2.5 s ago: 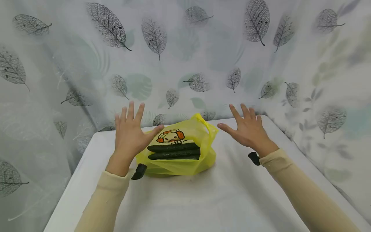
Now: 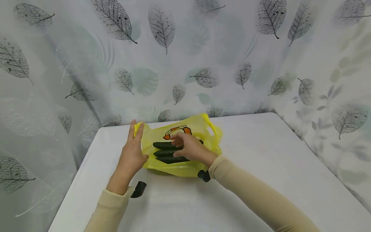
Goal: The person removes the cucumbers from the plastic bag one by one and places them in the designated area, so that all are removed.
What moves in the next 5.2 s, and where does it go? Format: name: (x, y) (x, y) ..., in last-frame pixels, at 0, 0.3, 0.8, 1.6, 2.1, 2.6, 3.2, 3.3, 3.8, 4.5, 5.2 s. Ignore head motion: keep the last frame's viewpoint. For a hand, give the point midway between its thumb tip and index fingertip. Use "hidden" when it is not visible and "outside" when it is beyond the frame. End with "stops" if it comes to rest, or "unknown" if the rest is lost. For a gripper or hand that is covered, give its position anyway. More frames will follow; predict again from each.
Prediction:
yellow plastic bag: (180, 150) (178, 150) (178, 151) (179, 153) (179, 152) (178, 152) (180, 152) (181, 152) (182, 155) (183, 157) (186, 156)
dark green cucumber: (177, 159) (177, 159) (177, 159) (176, 159) (175, 158) (175, 156) (178, 157) (178, 157) (179, 151) (188, 127) (208, 108)
right hand: (173, 147) (175, 156) (178, 161) (180, 158) (180, 159) (180, 160) (179, 160) (179, 160) (181, 155) (181, 136) (196, 115)

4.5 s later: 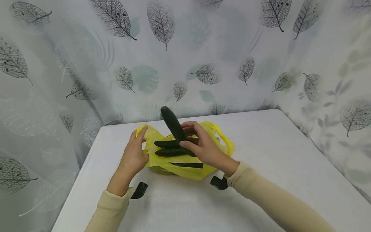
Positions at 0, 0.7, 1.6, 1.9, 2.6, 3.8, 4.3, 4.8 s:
dark green cucumber: (180, 133) (195, 109) (237, 77) (228, 87) (232, 112) (257, 133) (265, 138) (265, 139)
right hand: (182, 135) (197, 113) (227, 91) (226, 94) (228, 115) (250, 135) (258, 140) (259, 141)

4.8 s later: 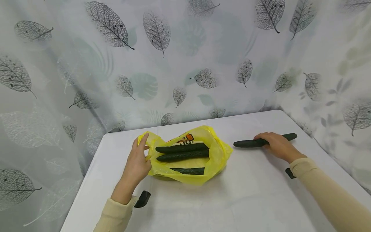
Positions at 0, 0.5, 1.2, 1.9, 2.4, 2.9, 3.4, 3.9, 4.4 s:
right hand: (261, 143) (261, 143) (259, 143) (249, 130) (228, 117) (200, 113) (198, 101) (178, 128) (173, 150)

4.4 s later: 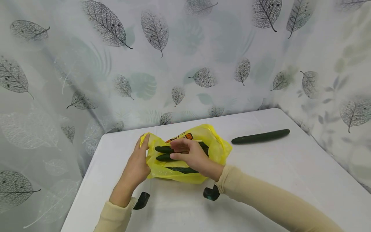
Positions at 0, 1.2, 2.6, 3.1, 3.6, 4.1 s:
right hand: (172, 149) (181, 168) (183, 173) (184, 171) (184, 168) (184, 167)

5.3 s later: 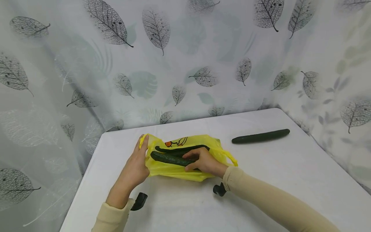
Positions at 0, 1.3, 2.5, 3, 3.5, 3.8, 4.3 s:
thick dark green cucumber: (181, 161) (178, 147) (218, 93) (230, 90) (247, 89) (244, 96) (237, 119)
right hand: (185, 164) (182, 152) (216, 105) (229, 103) (243, 100) (243, 108) (241, 123)

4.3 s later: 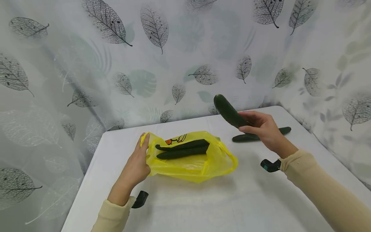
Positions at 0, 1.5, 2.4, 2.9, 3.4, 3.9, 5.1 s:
thick dark green cucumber: (235, 117) (265, 142) stops
right hand: (241, 122) (265, 144) (266, 144) (269, 143) (255, 136) (218, 124) (174, 139)

